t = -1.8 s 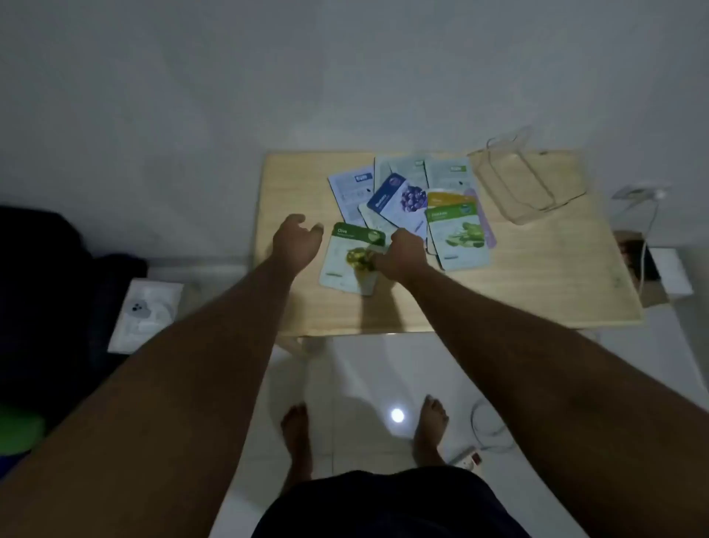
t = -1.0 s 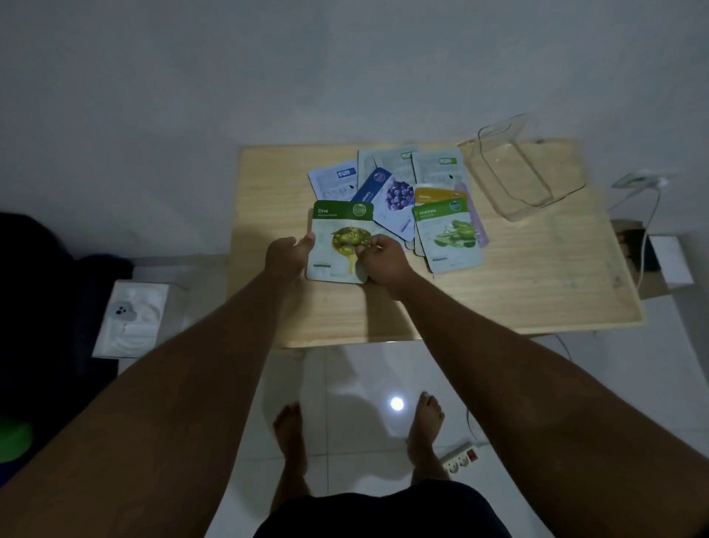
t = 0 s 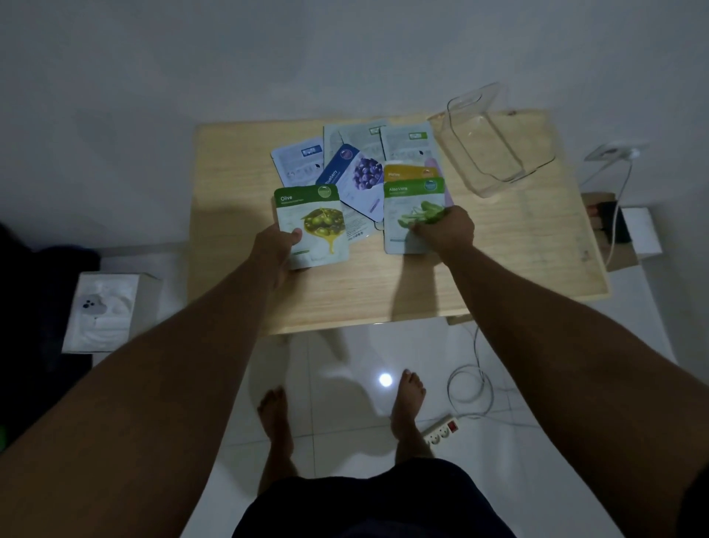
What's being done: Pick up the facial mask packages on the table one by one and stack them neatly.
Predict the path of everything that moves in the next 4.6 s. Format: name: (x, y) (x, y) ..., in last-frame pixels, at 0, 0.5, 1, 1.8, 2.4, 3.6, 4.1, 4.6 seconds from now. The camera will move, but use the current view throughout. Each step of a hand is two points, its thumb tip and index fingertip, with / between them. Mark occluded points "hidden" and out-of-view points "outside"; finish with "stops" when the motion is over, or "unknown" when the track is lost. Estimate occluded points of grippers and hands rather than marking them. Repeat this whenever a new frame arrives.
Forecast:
green aloe vera mask packet: (414, 215) (347, 200) (301, 216) (309, 217) hidden hidden hidden hidden
yellow honey mask packet: (411, 173) (411, 173) (406, 185) (402, 185) (303, 215) (295, 216) hidden hidden
blue blueberry mask packet: (358, 180) (358, 180) (358, 180) (358, 180) (358, 175) (344, 181) (312, 221) (309, 222)
left hand: (301, 232)/(300, 227) (307, 201)/(312, 218) (299, 226)/(296, 216) (301, 226)/(297, 217) (295, 219)/(292, 215) (292, 225)/(293, 219) (303, 218)/(301, 218) (301, 222)/(299, 222)
right hand: (407, 224)/(433, 220) (365, 196)/(363, 195) (397, 209)/(426, 198) (422, 187)/(427, 189) (354, 191)/(363, 189) (371, 190)/(362, 188) (363, 202)/(377, 207) (398, 215)/(413, 212)

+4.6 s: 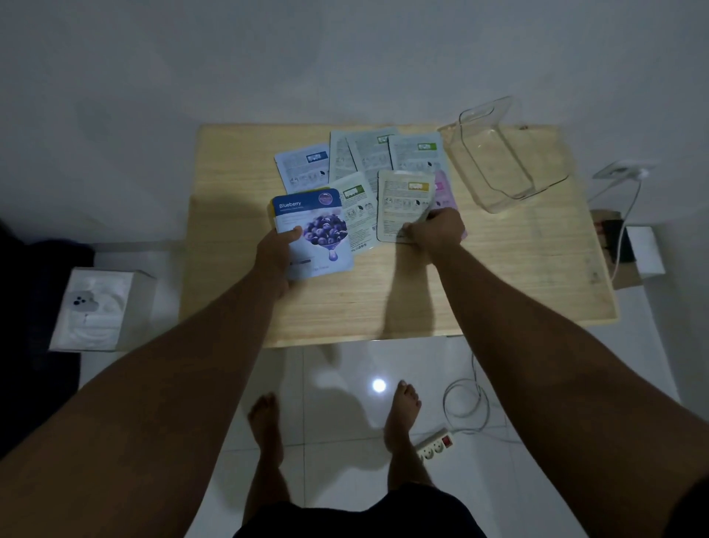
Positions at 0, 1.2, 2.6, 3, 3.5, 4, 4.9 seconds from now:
blue blueberry mask packet: (312, 232) (275, 201) hidden hidden hidden hidden hidden
yellow honey mask packet: (405, 205) (315, 222) (278, 210) hidden hidden hidden hidden
pink pomegranate mask packet: (444, 194) (444, 194) (312, 220) (291, 235) (276, 252) (279, 233) (225, 186)
green olive mask packet: (358, 209) (358, 209) (358, 209) (358, 209) (338, 227) (277, 215) (266, 199)
left hand: (303, 231)/(301, 229) (290, 215)/(305, 217) (288, 223)/(309, 217) (302, 220)/(301, 222) (274, 245)/(286, 239) (289, 226)/(296, 217) (274, 216)/(276, 214)
right hand: (404, 227)/(419, 224) (349, 214)/(346, 214) (317, 218)/(317, 232) (336, 213)/(341, 208) (351, 237)/(381, 226) (331, 218)/(327, 196) (348, 182)/(370, 173)

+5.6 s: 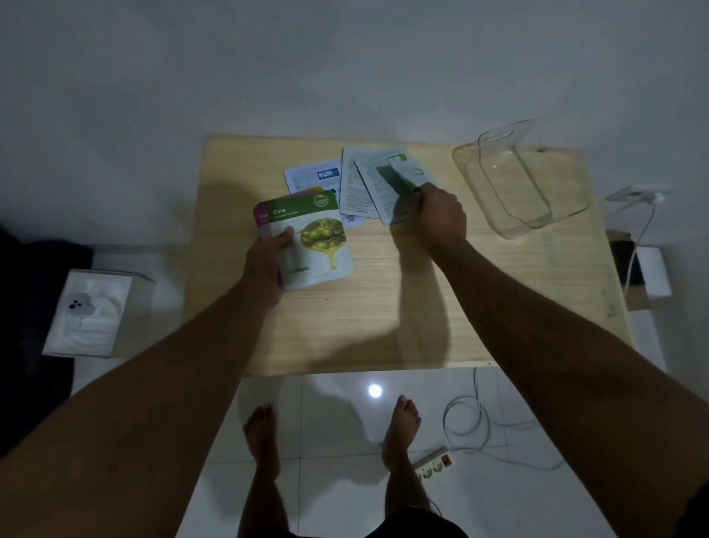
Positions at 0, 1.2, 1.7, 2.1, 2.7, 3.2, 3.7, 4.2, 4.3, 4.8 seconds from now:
pink pomegranate mask packet: (261, 214) (258, 218) (258, 221) (273, 211) (249, 218) (235, 229) (245, 222) (258, 220) (253, 222) (219, 237)
green cucumber mask packet: (411, 180) (307, 236) (305, 241) (310, 240) (261, 210) (244, 219) (254, 213) hidden hidden hidden
green cucumber mask packet: (382, 183) (392, 176) (380, 178) (354, 202) (309, 225) (293, 234) (305, 230) (293, 180) (286, 182) (246, 196)
green aloe vera mask packet: (352, 185) (352, 185) (352, 185) (352, 185) (352, 185) (363, 176) (382, 153) (320, 236) (311, 237) (277, 242)
blue blueberry mask packet: (316, 180) (316, 180) (316, 180) (316, 180) (316, 180) (316, 180) (316, 180) (316, 180) (316, 180) (330, 213)
left hand: (295, 232)/(297, 227) (298, 227)/(299, 227) (297, 229)/(297, 231) (309, 217)/(309, 218) (290, 229)/(294, 230) (266, 241)/(269, 252) (287, 235)/(289, 231) (295, 220)/(303, 219) (298, 230)/(297, 223) (264, 240)/(263, 242)
right hand: (422, 191)/(423, 197) (377, 214)/(396, 199) (401, 197)/(398, 200) (391, 217)/(385, 197) (367, 215)/(380, 208) (351, 208)/(375, 201) (398, 177)/(387, 181) (340, 253)/(351, 249) (349, 244)/(359, 237) (321, 237)/(345, 227)

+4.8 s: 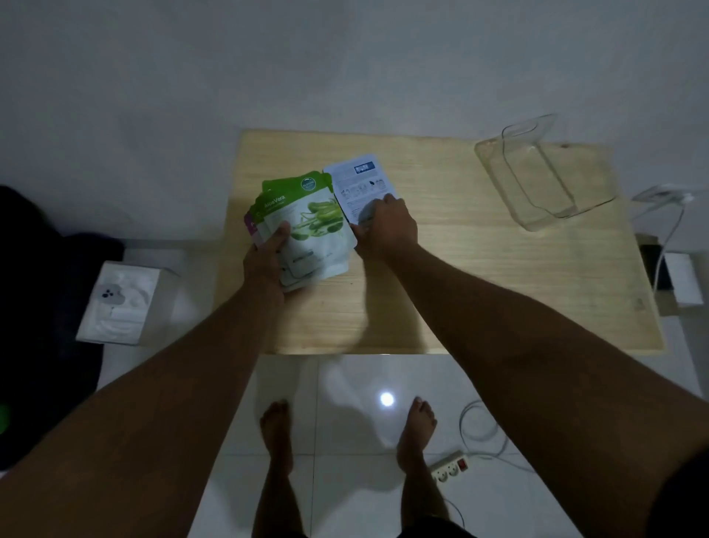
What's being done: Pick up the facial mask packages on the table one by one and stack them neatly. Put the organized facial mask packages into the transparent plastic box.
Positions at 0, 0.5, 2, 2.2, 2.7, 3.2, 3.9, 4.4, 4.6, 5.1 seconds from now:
pink pomegranate mask packet: (250, 223) (249, 222) (322, 190) (336, 176) hidden hidden hidden hidden hidden hidden
green aloe vera mask packet: (306, 225) (303, 226) (335, 175) (349, 164) hidden hidden hidden hidden hidden hidden
blue blueberry mask packet: (361, 189) (366, 193) (396, 202) (408, 194) (414, 198) (421, 207) (419, 201) (417, 199) (420, 200) (520, 162)
left hand: (292, 226)/(290, 231) (292, 226)/(286, 228) (356, 190)/(353, 200) (373, 200)/(372, 194) (399, 216)/(381, 190) (402, 218)/(379, 185) (389, 205)/(377, 178) (385, 201)/(367, 169) (386, 204)/(379, 180) (465, 177)/(455, 156)
right hand: (346, 225)/(368, 217) (351, 223)/(376, 212) (403, 228)/(405, 220) (399, 206)/(404, 207) (411, 216)/(427, 177) (403, 219)/(431, 185) (417, 214)/(433, 185) (417, 213)/(433, 180) (421, 216)/(437, 182) (509, 184)/(527, 156)

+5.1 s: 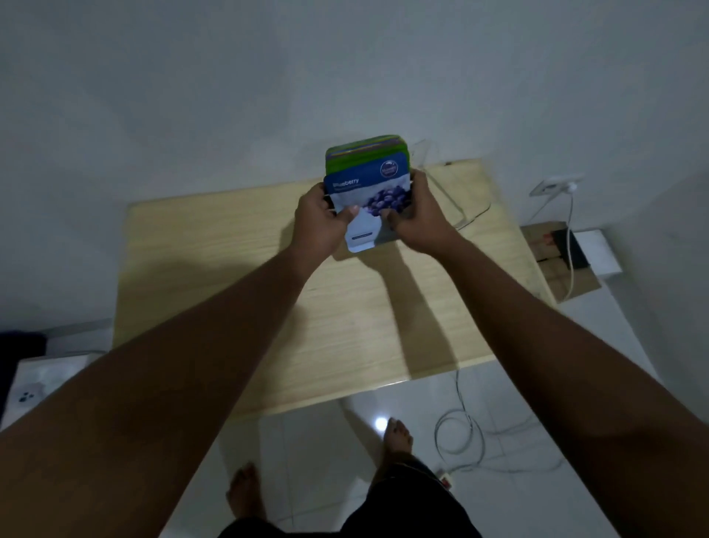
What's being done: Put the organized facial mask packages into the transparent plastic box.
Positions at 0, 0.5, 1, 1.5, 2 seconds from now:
blue blueberry mask packet: (371, 201) (440, 180) (437, 200) (438, 203) (428, 207)
left hand: (351, 213)/(340, 194) (432, 191)/(417, 186) (421, 201)/(407, 193) (420, 211)/(398, 165) (425, 226)/(412, 197)
right hand: (392, 212)/(403, 184) (458, 187)/(453, 175) (451, 210)/(453, 203) (441, 211)/(441, 204) (441, 211)/(438, 208)

